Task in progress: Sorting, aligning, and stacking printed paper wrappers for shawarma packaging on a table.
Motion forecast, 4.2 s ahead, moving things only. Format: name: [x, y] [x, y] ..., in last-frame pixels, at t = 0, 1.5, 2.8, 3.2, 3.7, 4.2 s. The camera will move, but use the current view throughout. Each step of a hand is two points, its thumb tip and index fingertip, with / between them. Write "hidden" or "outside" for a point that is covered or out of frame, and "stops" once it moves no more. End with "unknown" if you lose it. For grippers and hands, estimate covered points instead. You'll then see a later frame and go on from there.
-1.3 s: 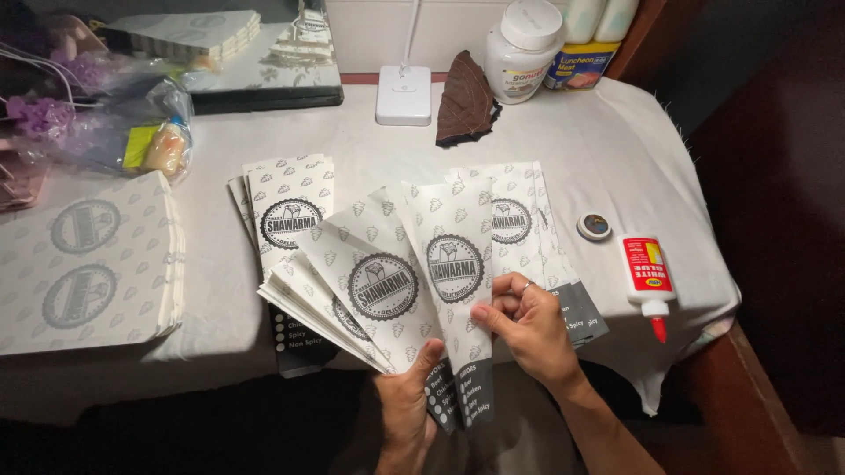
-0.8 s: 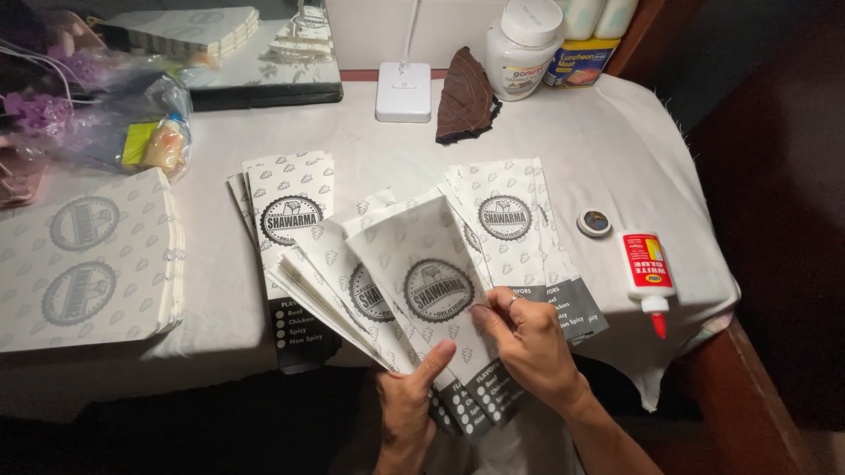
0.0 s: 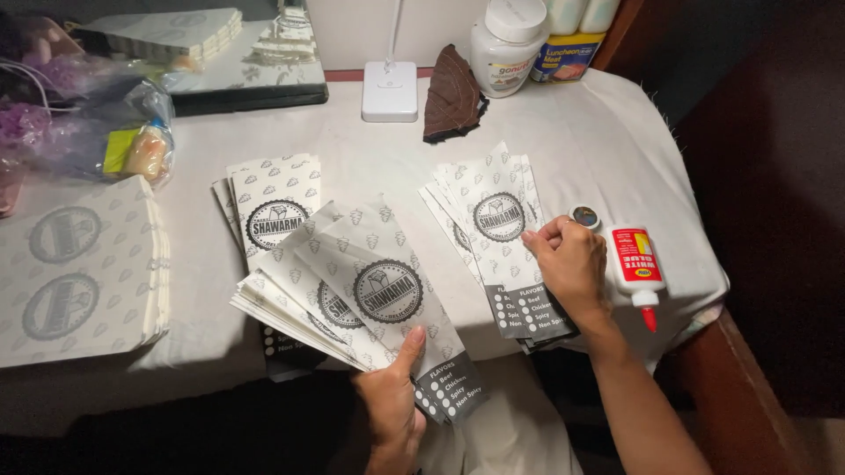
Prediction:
fanned bunch of folded shawarma wrappers: [370, 301] [373, 305] [392, 304] [405, 303] [381, 299] [370, 305]
left hand: [422, 330]/[388, 313] [447, 332]/[437, 326] [466, 338]/[436, 314] [445, 354]/[435, 325] [435, 346]/[424, 326] [447, 335]/[422, 316]
right hand: [525, 234]/[542, 247] [518, 258]/[527, 255] [458, 318]/[462, 318] [460, 316]/[460, 312] [517, 252]/[522, 259] [467, 304]/[472, 309]

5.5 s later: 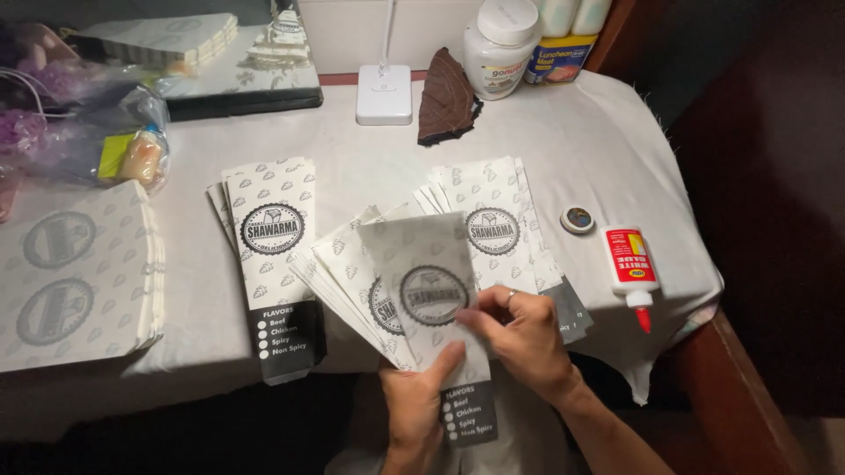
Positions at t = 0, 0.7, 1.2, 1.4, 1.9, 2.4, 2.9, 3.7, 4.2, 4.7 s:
fanned bunch of folded shawarma wrappers: [372, 303] [397, 299] [370, 306] [370, 303] [366, 306] [361, 307] [364, 304] [388, 305] [371, 311] [366, 314]
left hand: [460, 344]/[437, 320] [456, 335]/[427, 314] [432, 331]/[416, 320] [441, 328]/[411, 314] [419, 331]/[379, 310] [421, 334]/[404, 323] [422, 335]/[424, 324] [445, 342]/[432, 329] [431, 342]/[410, 324] [423, 342]/[426, 335]
right hand: [460, 314]/[464, 316] [479, 289]/[490, 294] [505, 276]/[520, 290] [489, 296]/[502, 308] [521, 249]/[548, 239] [524, 246]/[544, 242] [510, 259]/[516, 265] [516, 259]/[534, 246] [517, 251]/[538, 242] [516, 258]/[526, 258]

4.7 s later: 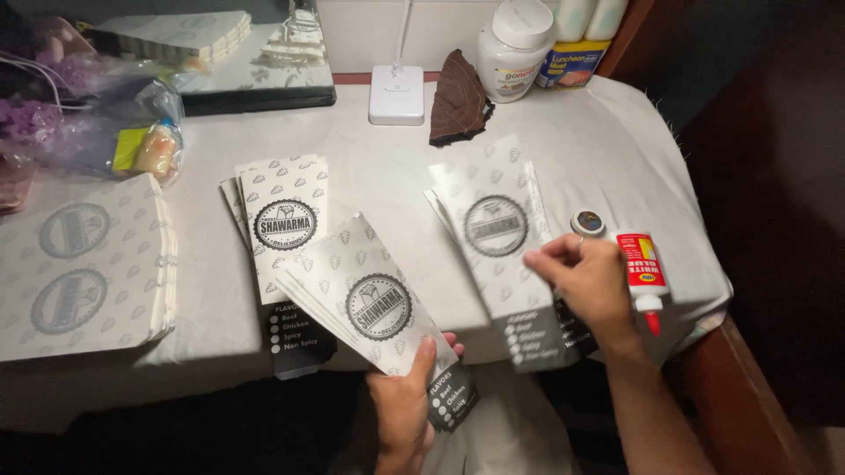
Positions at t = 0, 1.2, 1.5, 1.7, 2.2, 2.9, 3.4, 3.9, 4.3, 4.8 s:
fanned bunch of folded shawarma wrappers: [376, 310] [393, 310] [392, 311] [410, 309] [396, 313] [392, 315] [411, 309] [426, 310] [401, 310] [416, 297]
left hand: [432, 340]/[435, 332] [443, 341]/[439, 340] [457, 348]/[454, 345] [479, 349]/[463, 339] [444, 346]/[443, 344] [462, 346]/[447, 338] [460, 353]/[451, 346] [475, 348]/[456, 330] [470, 351]/[456, 345] [431, 322]/[423, 343]
right hand: [527, 258]/[536, 259] [503, 277]/[509, 284] [531, 254]/[558, 229] [470, 325]/[480, 320] [492, 299]/[500, 301] [480, 316]/[482, 318] [523, 260]/[538, 261] [459, 344]/[473, 344] [489, 319]/[493, 324] [529, 256]/[546, 255]

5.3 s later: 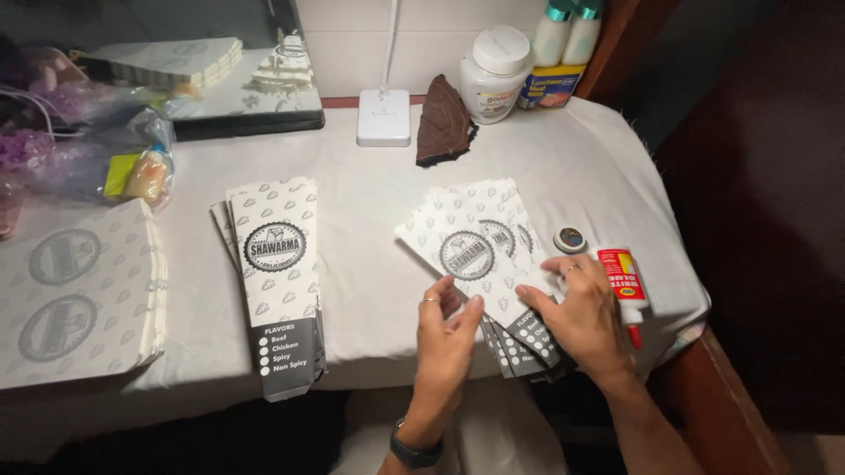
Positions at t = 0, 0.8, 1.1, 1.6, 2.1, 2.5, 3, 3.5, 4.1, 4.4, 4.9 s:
thick pile of folded shawarma wrappers: [491, 267] [467, 264] [464, 268] [431, 256] [444, 259] [469, 279] [465, 276] [446, 277] [431, 292] [454, 300] [177, 247]
left hand: [475, 299]/[451, 279] [496, 283]/[442, 264] [492, 288]/[428, 262] [440, 255]/[423, 244] [390, 276]/[360, 262] [416, 293]/[365, 228] [425, 301]/[379, 232] [423, 300]/[380, 234] [391, 318]/[393, 257] [261, 322]/[208, 290] outside
right hand: [520, 291]/[543, 270] [485, 287]/[510, 251] [494, 274]/[514, 239] [468, 292]/[466, 196] [529, 277]/[527, 264] [547, 301]/[550, 269] [506, 309]/[544, 258] [466, 314]/[516, 239] [510, 300]/[491, 283] [512, 297]/[505, 284] [244, 254]/[243, 237]

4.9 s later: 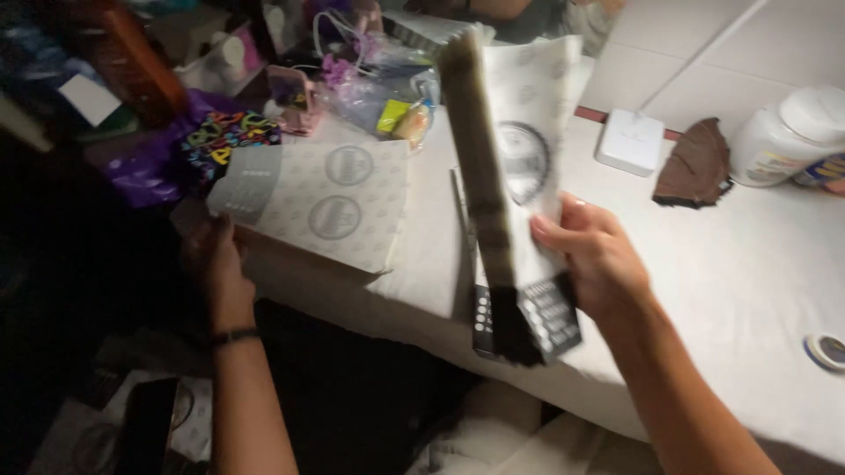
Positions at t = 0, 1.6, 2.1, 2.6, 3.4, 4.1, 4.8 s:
thick pile of folded shawarma wrappers: [518, 198] [393, 183] [369, 136] stops
staggered stack of folded shawarma wrappers: [475, 270] [475, 270] [475, 270] [475, 270] [475, 270] [475, 270] [514, 252]
stack of wide unfolded wrapper sheets: [317, 198] [267, 328] [234, 324] [184, 319] [328, 203] [335, 210] [335, 210]
left hand: [227, 210]/[210, 222] [156, 412]/[188, 394] unknown
right hand: [525, 222]/[520, 206] [403, 189]/[407, 188] [343, 274]/[376, 249] [381, 282]/[356, 261] [417, 215]/[428, 226] [526, 277]/[555, 245] [530, 275]/[528, 269]

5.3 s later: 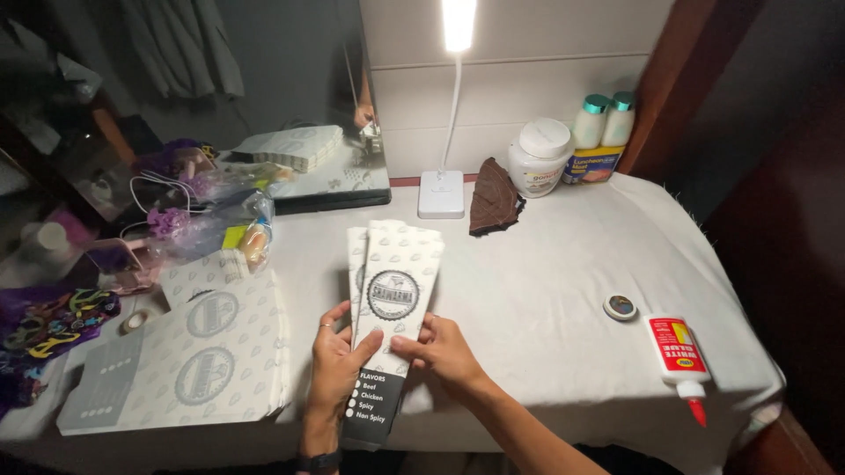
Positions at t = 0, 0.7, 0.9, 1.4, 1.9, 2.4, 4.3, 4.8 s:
staggered stack of folded shawarma wrappers: [388, 323] [424, 274] [427, 324] [430, 325] [404, 301] [398, 305] [392, 301] [392, 301]
left hand: [379, 334]/[351, 305] [376, 318]/[405, 291] [443, 380]/[426, 343] [410, 374]/[388, 326] [381, 343]/[366, 296] [382, 332]/[378, 322] [445, 435]/[444, 430] unknown
right hand: [391, 342]/[390, 322] [483, 292]/[452, 298] [517, 287]/[518, 282] [517, 311]/[517, 297] [518, 312]/[516, 299] [516, 315]/[514, 301] [572, 314]/[557, 316] [566, 314]/[556, 314]

